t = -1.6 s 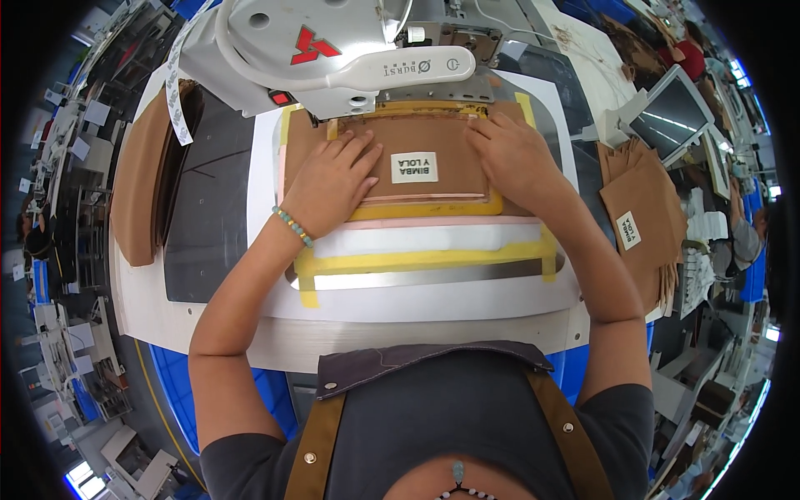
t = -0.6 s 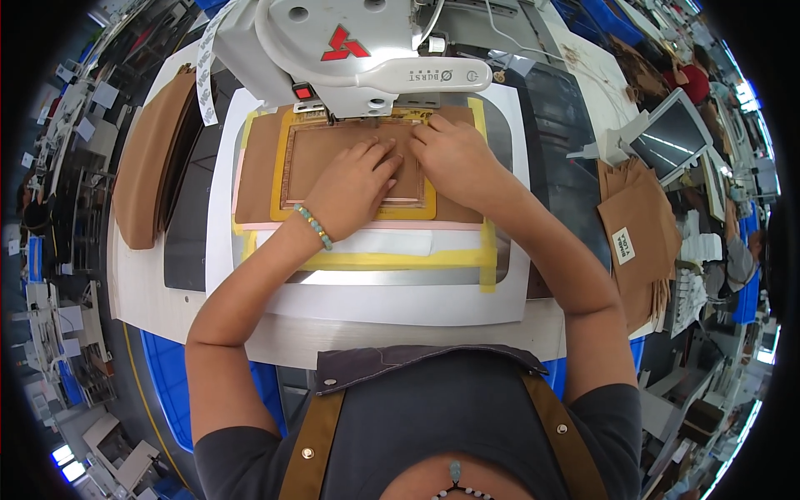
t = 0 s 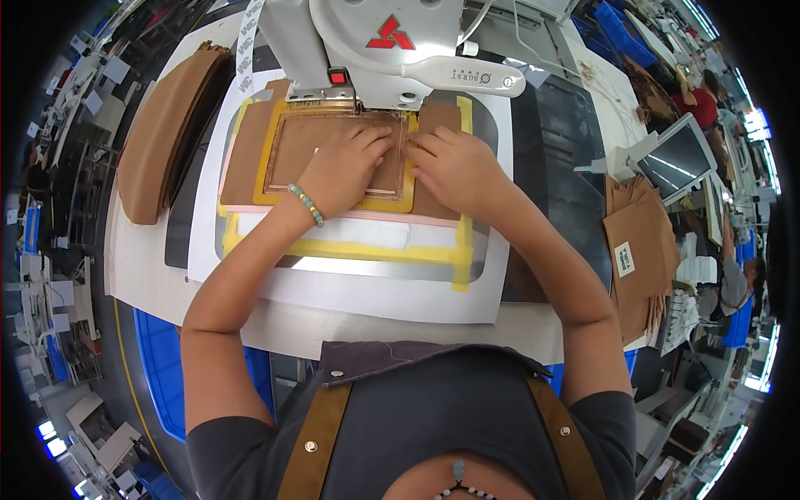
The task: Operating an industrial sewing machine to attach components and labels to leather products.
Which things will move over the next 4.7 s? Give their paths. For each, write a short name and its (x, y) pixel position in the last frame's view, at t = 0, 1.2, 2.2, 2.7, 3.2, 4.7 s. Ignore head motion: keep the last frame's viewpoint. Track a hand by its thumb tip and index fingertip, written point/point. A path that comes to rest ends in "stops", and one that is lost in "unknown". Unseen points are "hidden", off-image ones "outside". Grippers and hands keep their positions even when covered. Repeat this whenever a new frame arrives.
brown pocket piece with white label: (322, 139) (336, 132) (318, 109) (351, 114) (340, 108) (452, 109)
large brown fabric panel: (245, 156) (249, 148) (260, 115) (263, 107) (261, 109) (447, 124)
left hand: (375, 159)/(389, 139) (360, 201)/(383, 181) (368, 141)/(384, 125) (324, 125)/(340, 108) (237, 124)/(243, 112) (355, 87)/(336, 60)
right hand: (420, 173)/(410, 154) (417, 187)/(399, 166) (491, 136)/(481, 124) unknown

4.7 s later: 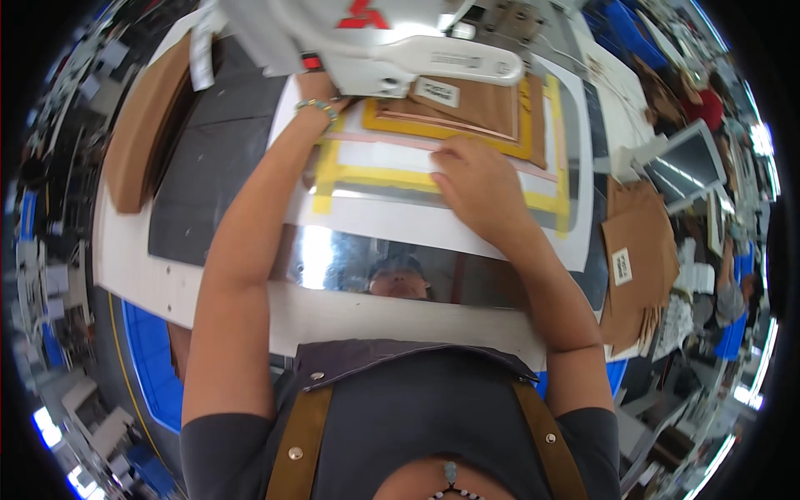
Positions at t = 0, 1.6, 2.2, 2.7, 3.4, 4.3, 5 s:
brown pocket piece with white label: (450, 97) (191, 354) stops
large brown fabric panel: (444, 112) (173, 351) stops
thin white backing strip: hidden hidden (408, 165) (410, 164) (402, 156) (400, 114) (457, 116)
left hand: (349, 71)/(330, 43) (126, 265)/(120, 252) (386, 184)/(384, 159) (386, 172)/(378, 162) (386, 174)/(378, 159) (375, 180)/(361, 123) (370, 173)/(359, 128)
right hand: (435, 183)/(434, 166) (451, 178)/(448, 157) (443, 185)/(436, 163) (432, 178)/(435, 159) (422, 158)/(427, 156) (415, 110)/(416, 105) (500, 124)/(501, 124)

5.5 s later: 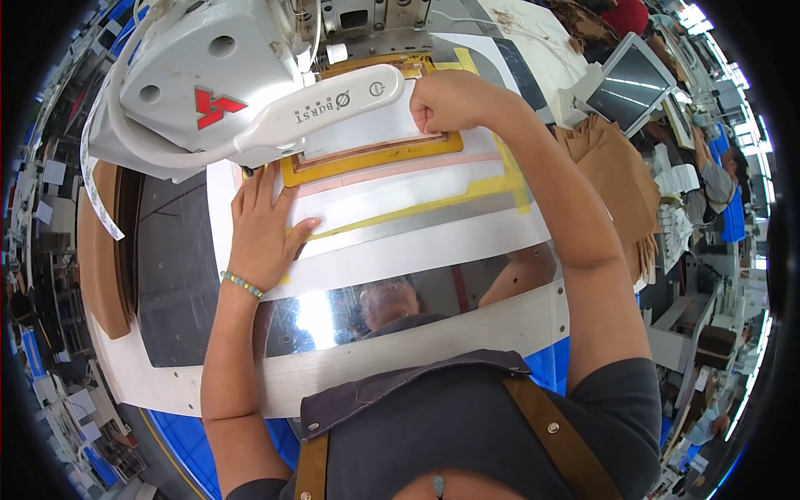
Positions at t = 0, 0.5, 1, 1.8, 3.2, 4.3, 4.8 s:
large brown fabric panel: hidden hidden hidden (92, 254) (155, 250) (284, 171) (377, 124)
left hand: (315, 219)/(289, 179) (315, 218)/(290, 176) (314, 214)/(293, 169) (236, 193)/(211, 161) (191, 279)/(189, 272) (199, 244)/(201, 224) (253, 206)/(266, 184)
right hand: (436, 126)/(434, 127) (440, 130)/(434, 129) (439, 108)/(444, 112) (438, 99)/(417, 90) (379, 166)/(356, 162) (419, 184)/(421, 185) (495, 160)/(488, 148)

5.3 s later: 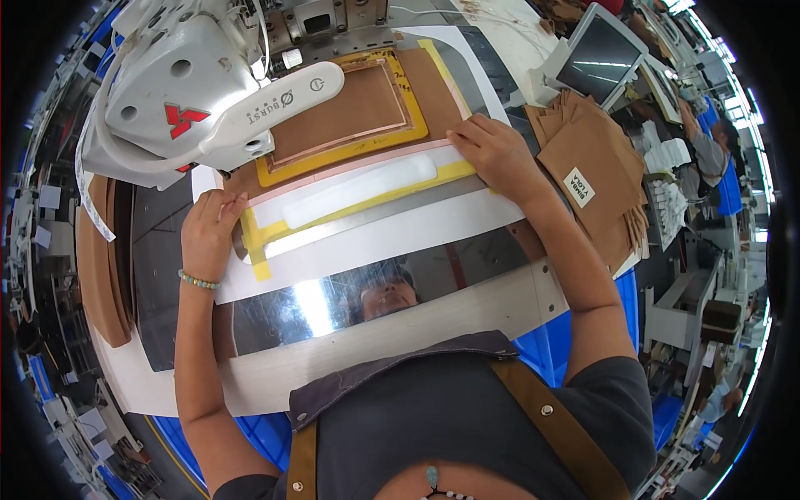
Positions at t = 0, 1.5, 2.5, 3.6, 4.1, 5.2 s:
brown pocket piece with white label: (596, 172) (588, 172) (513, 84) (324, 116) (344, 102) (348, 100)
left hand: (234, 213)/(244, 194) (227, 220)/(232, 193) (237, 223)/(239, 196) (258, 153)/(267, 127) (262, 145)/(264, 123) (241, 139)/(248, 125)
right hand: (467, 149)/(455, 135) (591, 134)/(592, 124) (533, 96)/(531, 86) (317, 115)/(314, 116) (304, 152)/(286, 158) (303, 151)/(279, 164)

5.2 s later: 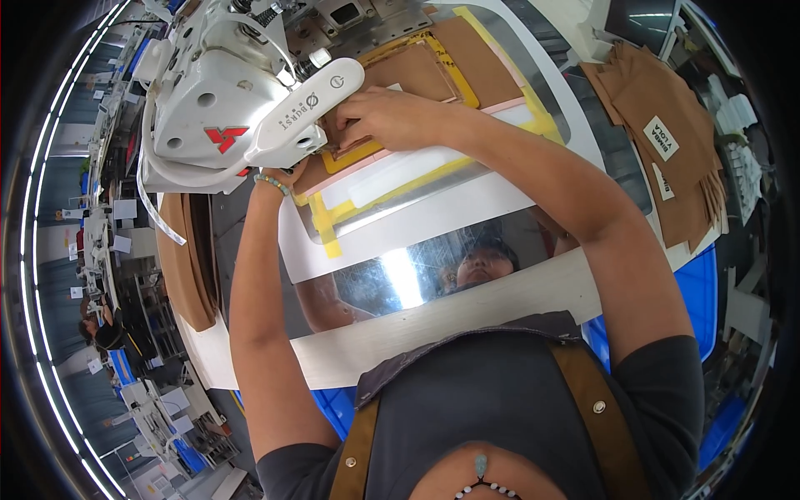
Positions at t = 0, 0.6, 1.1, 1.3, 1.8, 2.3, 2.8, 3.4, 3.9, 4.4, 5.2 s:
large brown fabric panel: (400, 87) (400, 87) (400, 87) (400, 87) (400, 87) (492, 79) (485, 79) (302, 179) (289, 202) (267, 222) (244, 243)
brown pocket piece with white label: (400, 81) (401, 77) (403, 109) (401, 122) (403, 151) (411, 153) (411, 154) (405, 157) (387, 156) (334, 170) (291, 197)
left hand: (307, 132)/(311, 118) (313, 123)/(319, 99) (304, 154)/(306, 135) (294, 157)/(296, 145) (308, 202)/(315, 188) (372, 190)/(380, 158) (373, 194)/(379, 163) (375, 192)/(377, 160) (390, 183)/(391, 153) (382, 183)/(383, 155) (346, 194)/(344, 165)
right hand: (366, 136)/(345, 151) (371, 132)/(355, 145) (375, 131)/(351, 130) (376, 138)/(351, 140) (385, 159)/(361, 162) (487, 136)/(461, 114) (479, 132)/(453, 110) (479, 125)/(450, 108) (449, 132)/(425, 120) (419, 149)/(399, 138) (379, 181)/(368, 162)

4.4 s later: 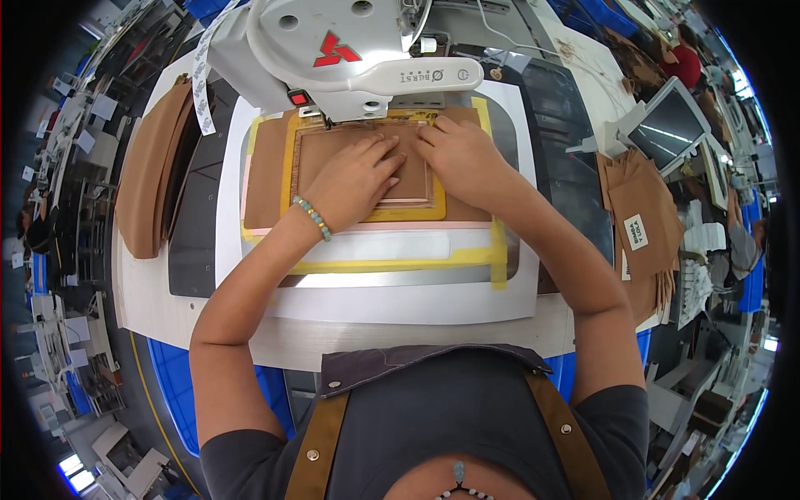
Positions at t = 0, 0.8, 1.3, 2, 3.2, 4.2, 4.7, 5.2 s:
large brown fabric panel: (265, 169) (228, 181) (226, 184) (228, 174) (237, 138) (339, 135) (420, 122) (465, 138)
brown pocket piece with white label: (356, 147) (304, 153) (308, 156) (312, 146) (329, 125) (340, 126) (414, 112) (446, 119)
left hand: (390, 179)/(402, 155) (351, 176)/(363, 148) (333, 217)/(347, 185) (342, 212)/(364, 187) (341, 144)/(358, 132) (236, 161)/(244, 154) (306, 147)/(310, 139) (457, 174)/(475, 188)
right hand: (436, 164)/(422, 147) (390, 176)/(387, 155) (391, 195)/(364, 178) (398, 212)/(374, 201) (443, 154)/(429, 146) (436, 152)/(429, 148) (518, 151)/(510, 147) (532, 196)/(517, 182)

